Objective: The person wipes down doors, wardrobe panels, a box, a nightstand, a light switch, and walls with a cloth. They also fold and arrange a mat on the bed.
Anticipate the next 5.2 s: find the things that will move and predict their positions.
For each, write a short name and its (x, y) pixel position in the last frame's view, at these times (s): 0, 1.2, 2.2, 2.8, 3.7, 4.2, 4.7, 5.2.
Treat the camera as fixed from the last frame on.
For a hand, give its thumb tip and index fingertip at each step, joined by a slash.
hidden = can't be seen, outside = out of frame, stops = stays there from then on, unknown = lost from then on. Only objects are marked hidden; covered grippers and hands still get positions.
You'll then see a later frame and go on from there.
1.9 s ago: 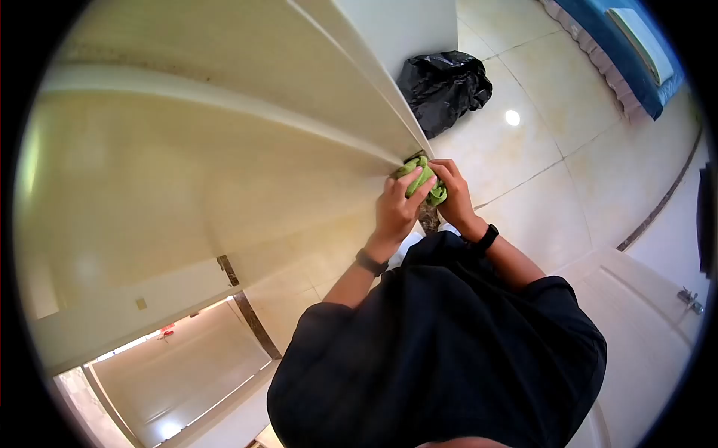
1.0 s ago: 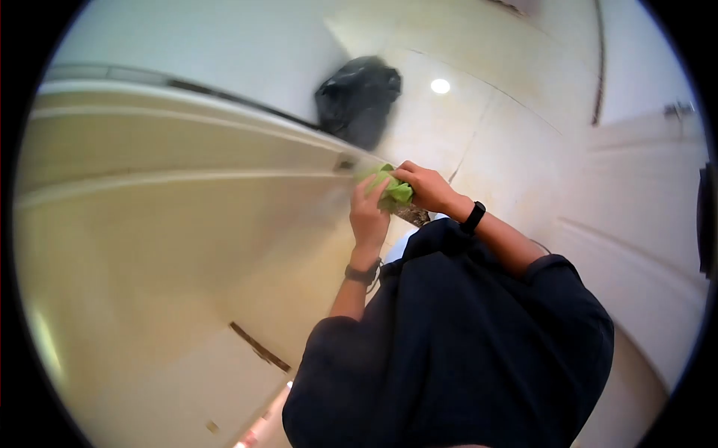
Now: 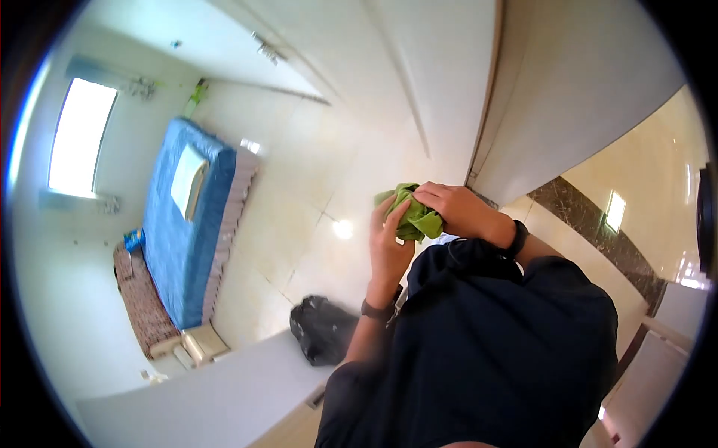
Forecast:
green cleaning cloth: (411, 213) (556, 95) (550, 88) (570, 140) (574, 128) (561, 98) (547, 106) (475, 73)
left hand: (407, 229)/(409, 200) (539, 99)/(564, 82) (529, 95)/(557, 77) (555, 139)/(578, 134) (557, 129)/(582, 123) (547, 102)/(571, 89) (531, 108)/(554, 94) (454, 79)/(473, 60)
right hand: (430, 218)/(416, 197) (568, 114)/(572, 88) (561, 108)/(566, 83) (573, 155)/(579, 139) (578, 144)/(584, 127) (565, 118)/(575, 98) (547, 120)/(558, 104) (475, 90)/(491, 72)

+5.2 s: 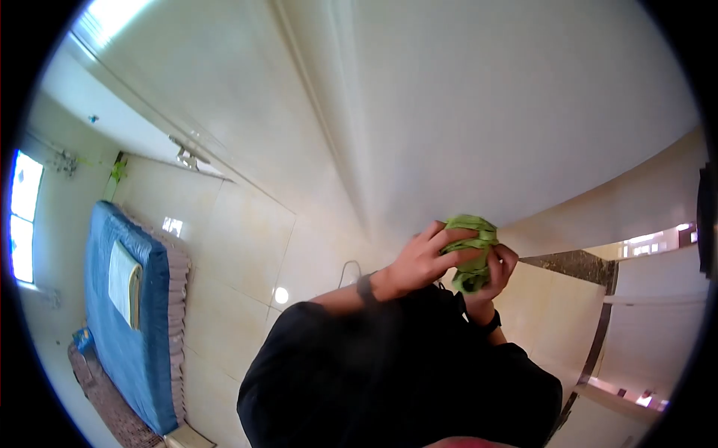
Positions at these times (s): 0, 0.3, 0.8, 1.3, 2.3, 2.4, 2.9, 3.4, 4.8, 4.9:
green cleaning cloth: (471, 249) (413, 232) (424, 233) (396, 228) (422, 226) (427, 223) (394, 231) (330, 208) (378, 216) (373, 215)
left hand: (450, 259)/(478, 249) (392, 235)/(411, 223) (409, 233)/(428, 222) (378, 230)/(396, 216) (399, 224)/(425, 213) (404, 221)/(429, 210) (377, 233)/(397, 225) (329, 214)/(330, 197) (362, 215)/(373, 198) (358, 214)/(368, 199)
right hand: (465, 256)/(486, 243) (415, 245)/(424, 226) (418, 234)/(439, 219) (392, 239)/(409, 217) (420, 223)/(443, 213) (425, 216)/(451, 211) (390, 233)/(409, 224) (335, 216)/(343, 199) (370, 231)/(391, 208) (368, 229)/(391, 208)

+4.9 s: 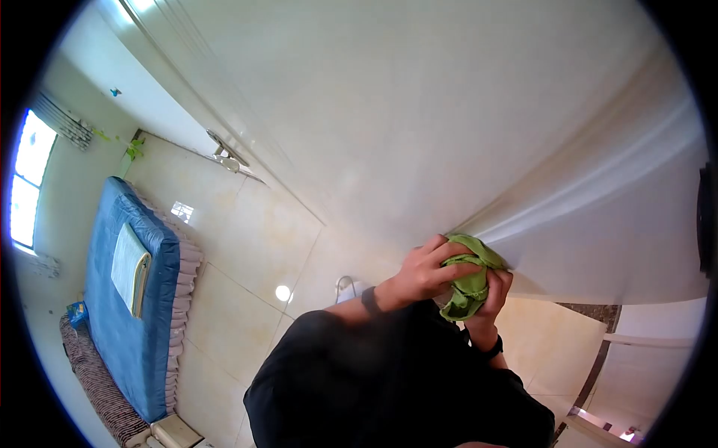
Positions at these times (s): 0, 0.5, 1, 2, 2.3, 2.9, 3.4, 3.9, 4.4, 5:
green cleaning cloth: (469, 274) (376, 235) (276, 184) (311, 205) (308, 207) (395, 251) (327, 204) (225, 152) (192, 128) (216, 155)
left hand: (455, 272)/(476, 265) (357, 234)/(372, 226) (278, 187)/(274, 171) (297, 208)/(303, 194) (300, 210)/(306, 193) (375, 246)/(394, 239) (311, 206)/(319, 192) (219, 158)/(216, 139) (190, 135)/(186, 115) (210, 162)/(210, 144)
right hand: (454, 282)/(483, 268) (369, 247)/(393, 227) (284, 199)/(285, 176) (317, 216)/(325, 201) (314, 219)/(321, 200) (394, 261)/(411, 244) (329, 215)/(344, 197) (234, 160)/(234, 142) (196, 139)/(196, 117) (222, 167)/(221, 149)

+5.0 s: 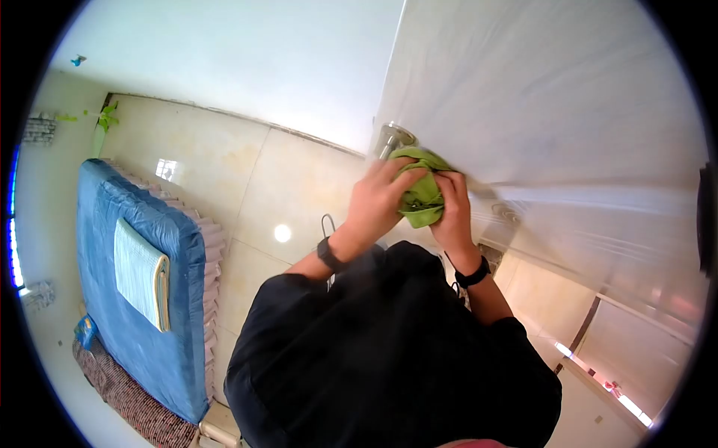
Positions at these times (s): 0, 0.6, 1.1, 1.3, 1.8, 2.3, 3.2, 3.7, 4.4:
green cleaning cloth: (421, 185) (394, 181) (423, 208) (421, 247) (348, 366) outside outside outside outside
left hand: (404, 194)/(423, 170) (389, 188)/(390, 164) (418, 223)/(419, 209) (413, 255)/(409, 245) (342, 372)/(337, 367) outside outside outside outside
right hand: (423, 200)/(431, 174) (406, 185)/(403, 161) (430, 214)/(428, 197) (424, 249)/(416, 237) (354, 368)/(339, 368) (322, 444)/(312, 447) outside outside outside

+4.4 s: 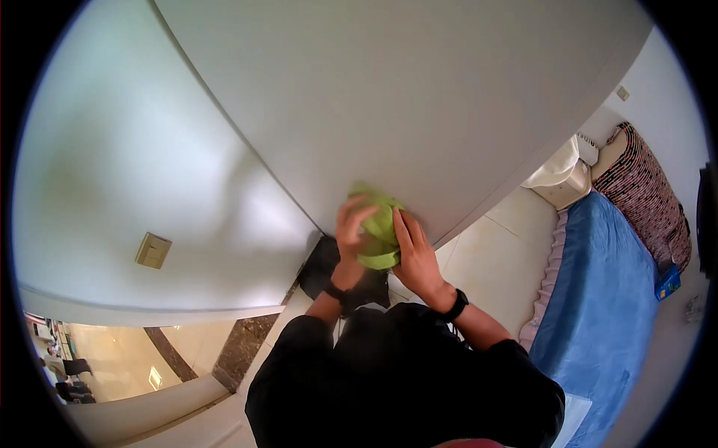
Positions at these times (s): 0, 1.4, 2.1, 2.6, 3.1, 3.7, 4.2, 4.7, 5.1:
green cleaning cloth: (378, 227) (457, 253) (479, 218) (487, 163) (512, 98) (513, 74) (528, 48) (523, 46) (517, 69)
left hand: (380, 220)/(374, 205) (448, 259)/(462, 256) (478, 236)/(478, 216) (491, 180)/(491, 162) (522, 114)/(519, 99) (517, 82)/(517, 70) (525, 57)/(529, 45) (526, 54)/(526, 42) (517, 78)/(517, 67)
right hand: (395, 250)/(397, 210) (460, 255)/(468, 233) (481, 213)/(474, 204) (492, 162)/(485, 154) (512, 97)/(509, 84) (513, 78)/(509, 66) (535, 58)/(526, 35) (527, 52)/(521, 39) (522, 70)/(515, 59)

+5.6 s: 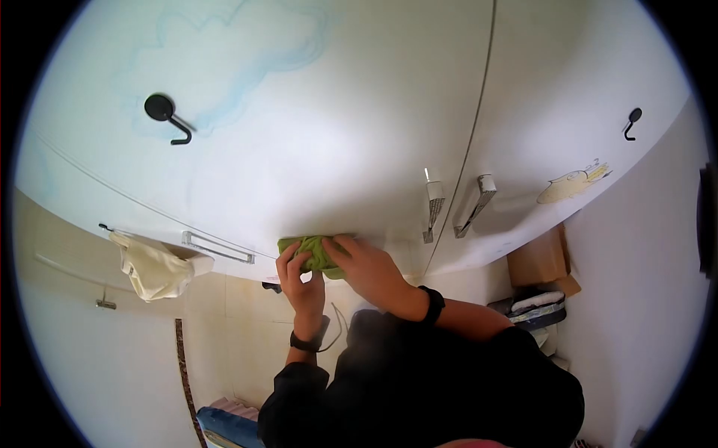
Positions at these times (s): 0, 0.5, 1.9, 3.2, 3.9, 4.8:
green cleaning cloth: (315, 254) (351, 241) (512, 221) (568, 214) (550, 214) (529, 226)
left hand: (313, 263)/(308, 251) (346, 246)/(339, 236) (501, 232)/(518, 222) (550, 225)/(567, 191) (538, 223)/(553, 205) (523, 233)/(537, 223)
right hand: (350, 267)/(331, 239) (383, 267)/(371, 227) (509, 238)/(531, 206) (558, 219)/(574, 197) (548, 220)/(563, 192) (535, 232)/(543, 209)

